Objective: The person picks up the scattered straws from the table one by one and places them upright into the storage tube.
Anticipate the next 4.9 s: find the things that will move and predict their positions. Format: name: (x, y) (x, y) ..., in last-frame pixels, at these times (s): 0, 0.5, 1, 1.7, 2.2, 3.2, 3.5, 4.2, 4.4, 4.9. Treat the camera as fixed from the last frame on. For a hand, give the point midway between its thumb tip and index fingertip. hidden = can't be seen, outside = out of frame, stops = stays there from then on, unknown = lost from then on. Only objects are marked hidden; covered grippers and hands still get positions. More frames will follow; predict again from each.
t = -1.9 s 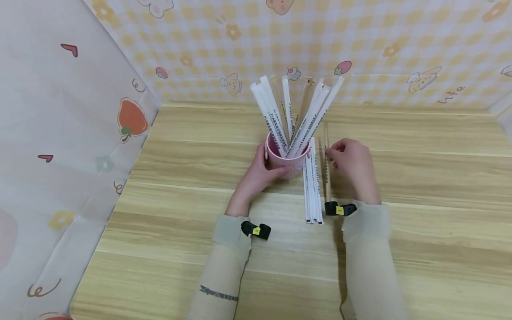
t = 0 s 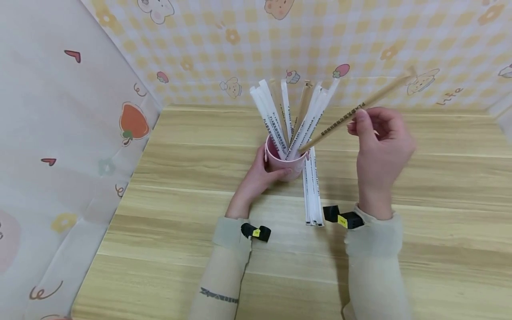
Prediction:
brown paper-wrapped straw: (357, 110) (313, 126) stops
white paper-wrapped straw: (317, 183) (317, 183) (317, 183) (317, 183) (317, 183) (316, 182) (316, 183) (332, 155) (339, 139) (369, 103)
right hand: (358, 111) (319, 125) (311, 135) (313, 141) (308, 151) (312, 170) (312, 170) (331, 143) (339, 129) (361, 107)

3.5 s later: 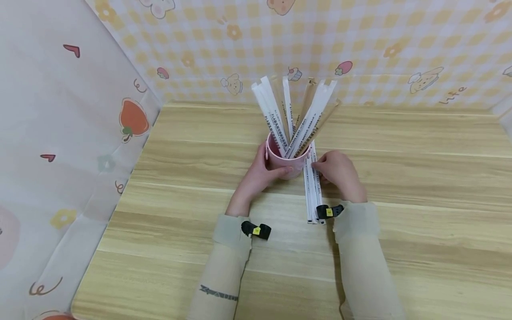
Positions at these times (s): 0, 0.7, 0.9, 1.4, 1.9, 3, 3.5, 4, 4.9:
white paper-wrapped straw: (318, 181) (333, 154) (341, 138) (373, 101) (370, 103) (319, 118) (315, 121) stops
right hand: (313, 168) (333, 142) (341, 127) (364, 106) (358, 106) (315, 124) (310, 129) (308, 133) (312, 149)

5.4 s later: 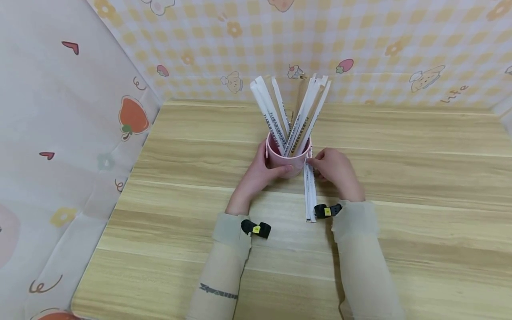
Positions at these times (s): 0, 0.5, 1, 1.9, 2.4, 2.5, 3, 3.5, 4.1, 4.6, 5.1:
white paper-wrapped straw: (313, 180) (314, 181) (317, 179) (335, 137) (379, 97) (387, 94) (378, 96) (338, 105) (318, 112) (315, 117) (317, 117)
right hand: (310, 164) (311, 167) (313, 166) (333, 130) (361, 108) (364, 106) (352, 107) (326, 113) (310, 126) (306, 132) (308, 133)

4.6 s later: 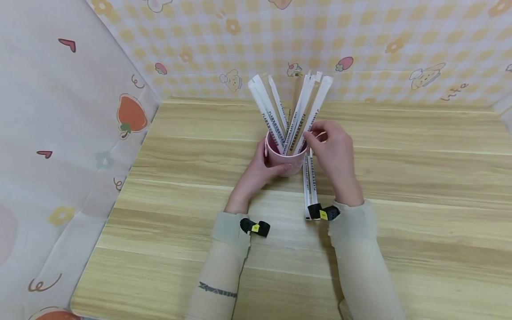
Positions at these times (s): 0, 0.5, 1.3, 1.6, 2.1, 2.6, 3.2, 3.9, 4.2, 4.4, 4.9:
white paper-wrapped straw: (313, 180) (313, 180) (313, 180) (313, 180) (313, 180) (311, 180) (314, 181) (333, 149) (356, 115) (377, 102) (394, 96)
right hand: (305, 131) (307, 131) (320, 129) (313, 144) (309, 163) (307, 165) (307, 166) (329, 139) (349, 115) (363, 109) (371, 106)

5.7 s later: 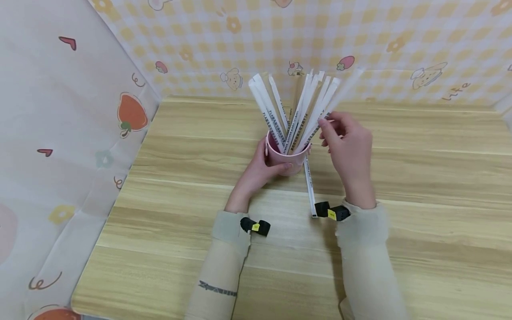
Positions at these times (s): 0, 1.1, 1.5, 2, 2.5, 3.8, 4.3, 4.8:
white paper-wrapped straw: (328, 110) (317, 114) (321, 118) stops
white paper-wrapped straw: (309, 179) (309, 179) (309, 179) (309, 179) (308, 179) (336, 148) (364, 105) (383, 92)
right hand: (320, 119) (308, 128) (320, 123) (313, 147) (306, 160) (337, 137) (359, 107) (363, 99)

